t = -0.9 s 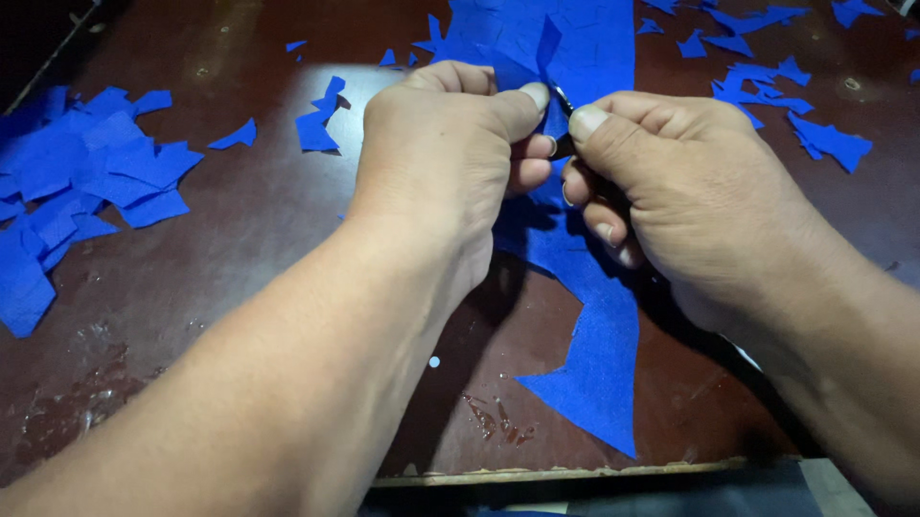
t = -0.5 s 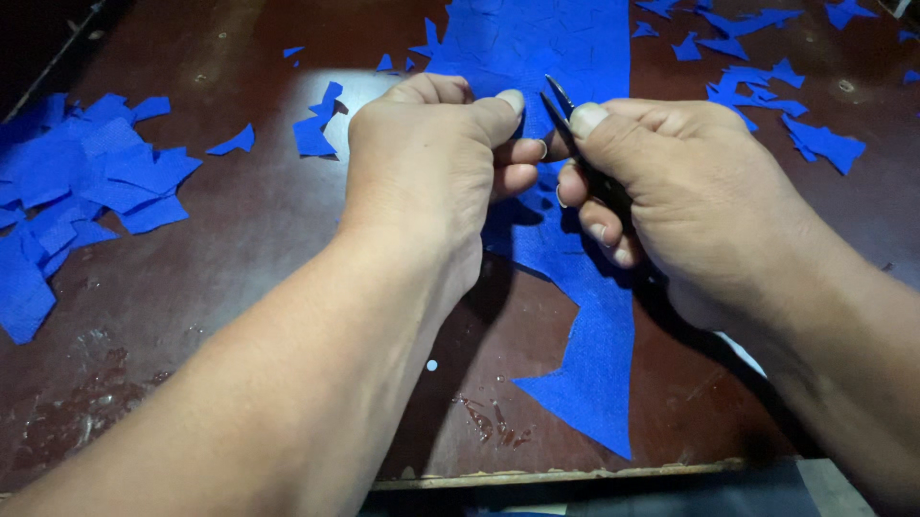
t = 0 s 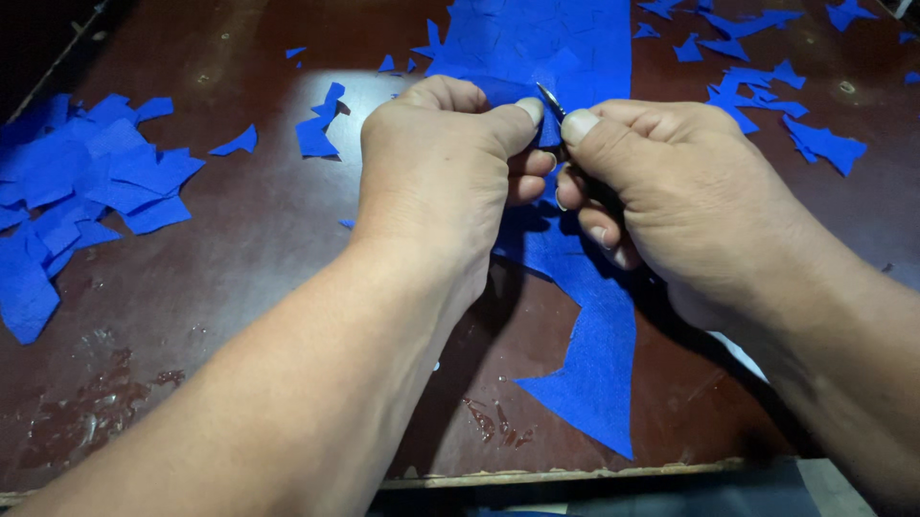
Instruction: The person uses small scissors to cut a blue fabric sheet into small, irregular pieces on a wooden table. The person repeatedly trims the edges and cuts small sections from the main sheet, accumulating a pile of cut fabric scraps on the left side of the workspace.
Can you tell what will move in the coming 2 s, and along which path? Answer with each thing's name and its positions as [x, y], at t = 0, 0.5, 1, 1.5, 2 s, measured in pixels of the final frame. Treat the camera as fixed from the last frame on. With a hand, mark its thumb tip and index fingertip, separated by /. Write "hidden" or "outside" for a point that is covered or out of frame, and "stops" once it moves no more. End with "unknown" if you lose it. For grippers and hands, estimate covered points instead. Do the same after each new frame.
small black scissors: [581, 158] [582, 159] [581, 160] [618, 161] [585, 168]
left hand: [533, 111]/[493, 102] [547, 101]/[503, 112] [549, 99]/[500, 112] [523, 97]/[495, 96] [520, 93]/[503, 94]
right hand: [567, 113]/[569, 175] [569, 113]/[571, 174] [565, 117]/[572, 165] [604, 95]/[570, 136] [573, 119]/[539, 164]

